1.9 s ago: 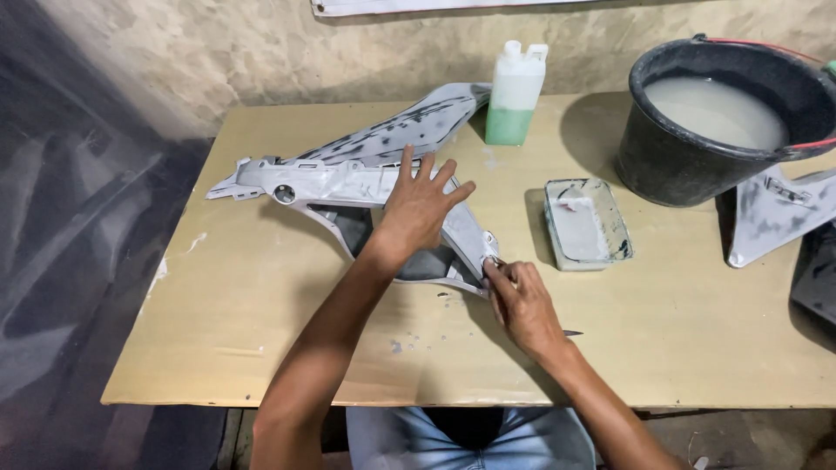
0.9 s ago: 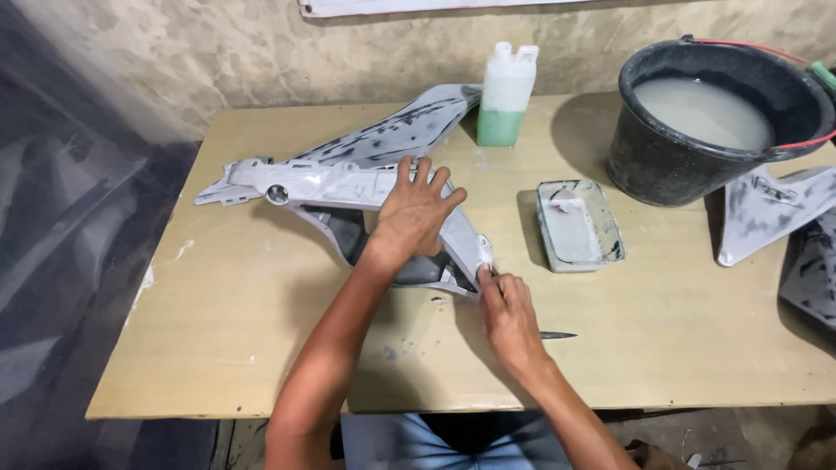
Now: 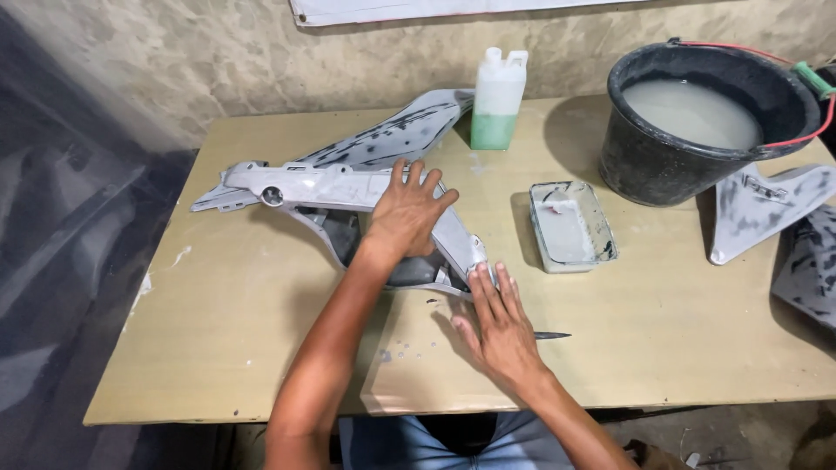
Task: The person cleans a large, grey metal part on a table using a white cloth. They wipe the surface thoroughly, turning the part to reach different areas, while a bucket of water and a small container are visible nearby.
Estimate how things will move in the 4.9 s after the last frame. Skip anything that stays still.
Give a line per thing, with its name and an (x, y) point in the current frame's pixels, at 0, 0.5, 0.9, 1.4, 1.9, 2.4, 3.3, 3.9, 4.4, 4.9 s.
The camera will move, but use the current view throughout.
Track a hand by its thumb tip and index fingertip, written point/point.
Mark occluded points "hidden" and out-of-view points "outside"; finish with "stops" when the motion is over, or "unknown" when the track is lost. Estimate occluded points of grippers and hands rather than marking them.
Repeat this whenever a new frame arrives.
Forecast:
grey angular frame part: (364, 195) (364, 196) (365, 195) (363, 195) (356, 197) (356, 193) (358, 196) (360, 193) (352, 210) (355, 195)
small whitish cloth or sanding piece: (479, 272) (476, 263) (478, 269) (473, 265) (469, 232) (475, 262) (472, 274) (475, 274) (471, 239) (563, 215)
left hand: (422, 240)/(447, 196) (423, 238)/(447, 196) (422, 237)/(446, 199) (425, 242)/(448, 194) (458, 242)/(444, 174) (450, 192)/(431, 167) (443, 191)/(428, 179) (443, 184)/(428, 175) (432, 180)/(417, 177) (444, 196)/(416, 179)
right hand: (454, 318)/(471, 274) (440, 313)/(467, 264) (445, 323)/(470, 272) (451, 311)/(464, 268) (449, 269)/(462, 235) (438, 307)/(463, 264) (435, 334)/(462, 278) (440, 329)/(471, 279) (455, 274)/(463, 243) (562, 224)/(560, 217)

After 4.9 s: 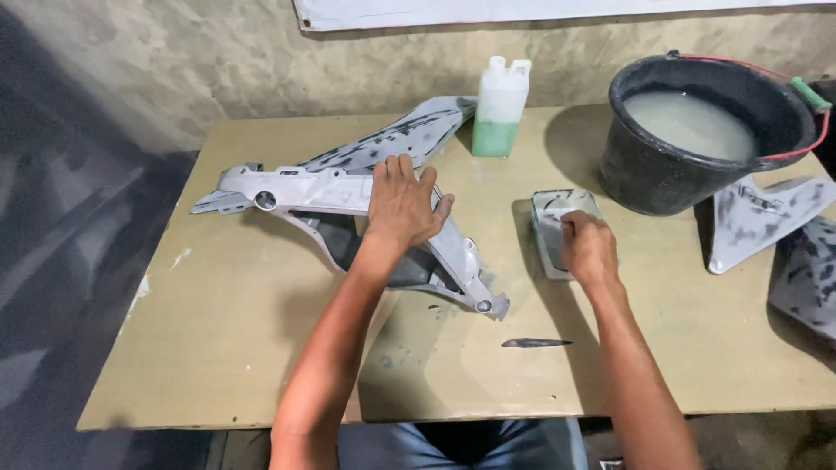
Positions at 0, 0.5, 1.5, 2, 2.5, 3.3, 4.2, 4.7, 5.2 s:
small whitish cloth or sanding piece: (566, 219) (538, 224) (471, 258) (470, 256) (468, 261) (469, 269) (482, 285) stops
left hand: (449, 200)/(421, 183) (451, 205)/(425, 192) (450, 215)/(432, 196) (449, 218)/(428, 192) (447, 211)/(427, 191) stops
right hand: (565, 228)/(563, 222) (537, 230)/(531, 221) (441, 304)/(467, 260) (436, 314)/(464, 260) (435, 311)/(460, 264) (439, 323)/(467, 272) (451, 338)/(477, 288) stops

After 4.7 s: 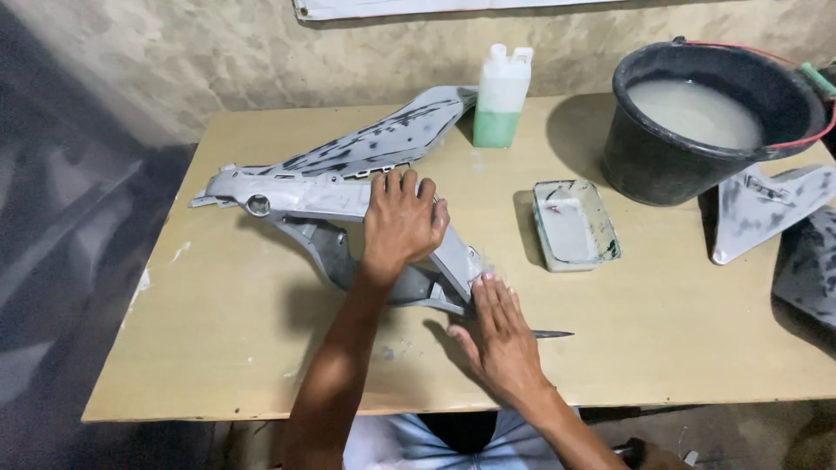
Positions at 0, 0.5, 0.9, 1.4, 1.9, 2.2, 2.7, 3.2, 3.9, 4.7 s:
small whitish cloth or sanding piece: (482, 279) (483, 281) (486, 285) (478, 294) (469, 285) (464, 253) (462, 247) (459, 241) (468, 270) (466, 257)
right hand: (449, 329)/(476, 283) (449, 329)/(477, 283) (451, 338)/(484, 289) (442, 352)/(477, 298) (452, 329)/(463, 292) (446, 282)/(458, 256) (433, 296)/(455, 249) (430, 297)/(453, 245) (440, 331)/(465, 273) (458, 282)/(458, 257)

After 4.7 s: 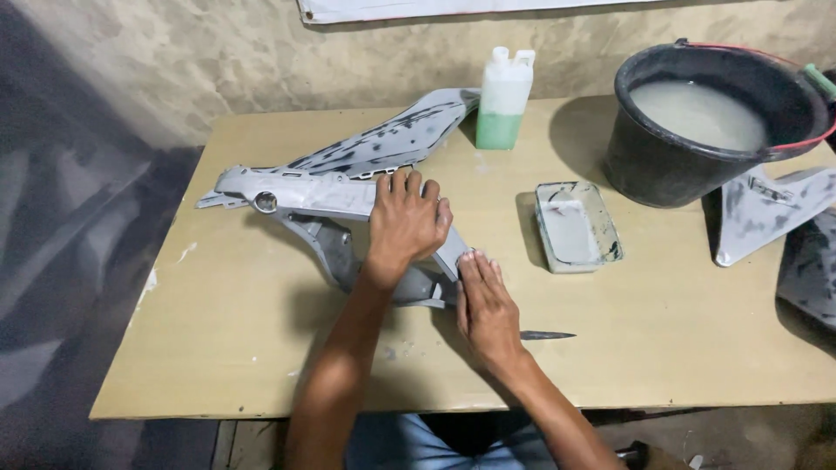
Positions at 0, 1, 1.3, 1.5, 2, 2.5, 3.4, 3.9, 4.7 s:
grey angular frame part: (363, 202) (362, 201) (362, 200) (363, 201) (363, 200) (358, 201) (355, 195) (371, 198) (392, 208)
small whitish cloth or sanding piece: (468, 257) (467, 273) (467, 254) (470, 280) (470, 277) (456, 245) (458, 250) (451, 261) (458, 280)
left hand: (446, 201)/(428, 186) (443, 200)/(426, 192) (444, 199)/(428, 189) (445, 198)/(428, 187) (445, 199)/(429, 188) (444, 242)/(427, 182) (439, 195)/(421, 171) (434, 178)/(421, 180) (452, 181)/(430, 171)
right hand: (460, 282)/(460, 257) (439, 330)/(463, 276) (440, 313)/(459, 258) (449, 342)/(462, 286) (456, 339)/(462, 286) (444, 284)/(449, 252) (468, 294)/(451, 254) (467, 314)/(449, 269) (474, 339)/(452, 293)

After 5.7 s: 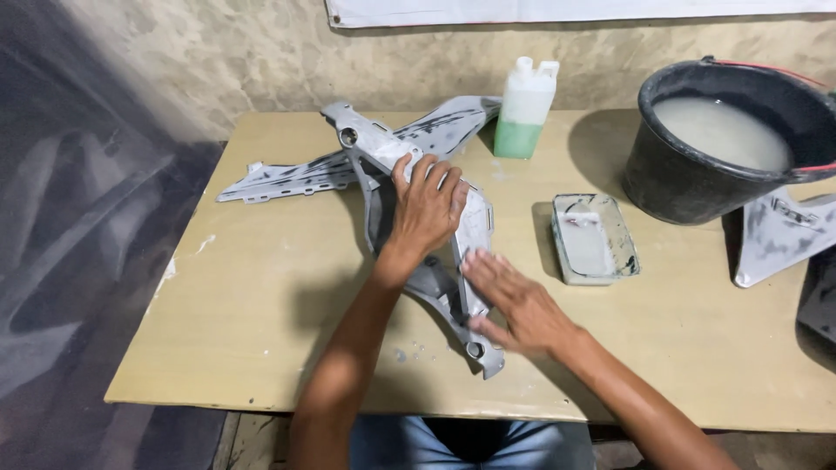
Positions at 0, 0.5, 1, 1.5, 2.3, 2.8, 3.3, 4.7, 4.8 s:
small whitish cloth or sanding piece: (468, 261) (467, 247) (473, 244) (467, 246) (475, 297) (471, 297) (479, 302) (478, 305) (482, 298)
right hand: (468, 322)/(462, 267) (464, 306)/(460, 251) (474, 302)/(466, 248) (470, 305)/(461, 252) (476, 363)/(468, 303) (475, 357)/(463, 308) (494, 328)/(477, 313) (491, 323)/(471, 313) (495, 309)/(476, 304)

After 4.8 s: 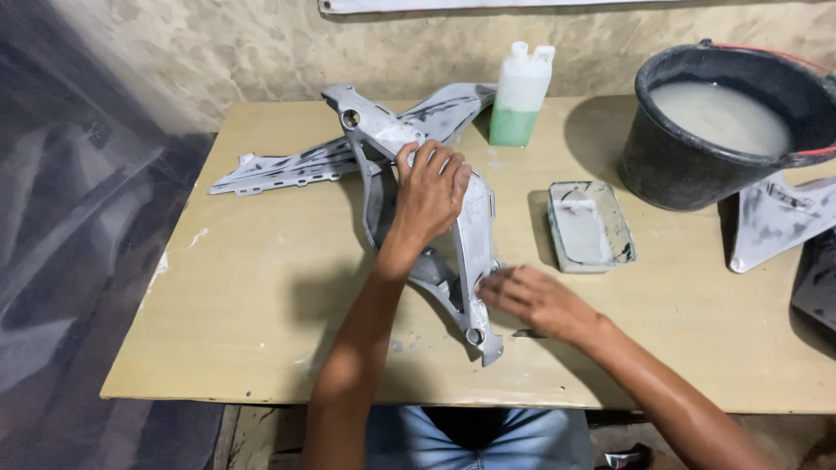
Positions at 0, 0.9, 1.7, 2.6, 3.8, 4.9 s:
small whitish cloth or sanding piece: (481, 286) (485, 279) (477, 293) (491, 271) (477, 292) (475, 290)
right hand: (494, 298)/(475, 292) (506, 292)/(481, 286) (482, 311)/(470, 302) (503, 285)/(487, 275) (494, 305)/(467, 298) (486, 304)/(467, 297)

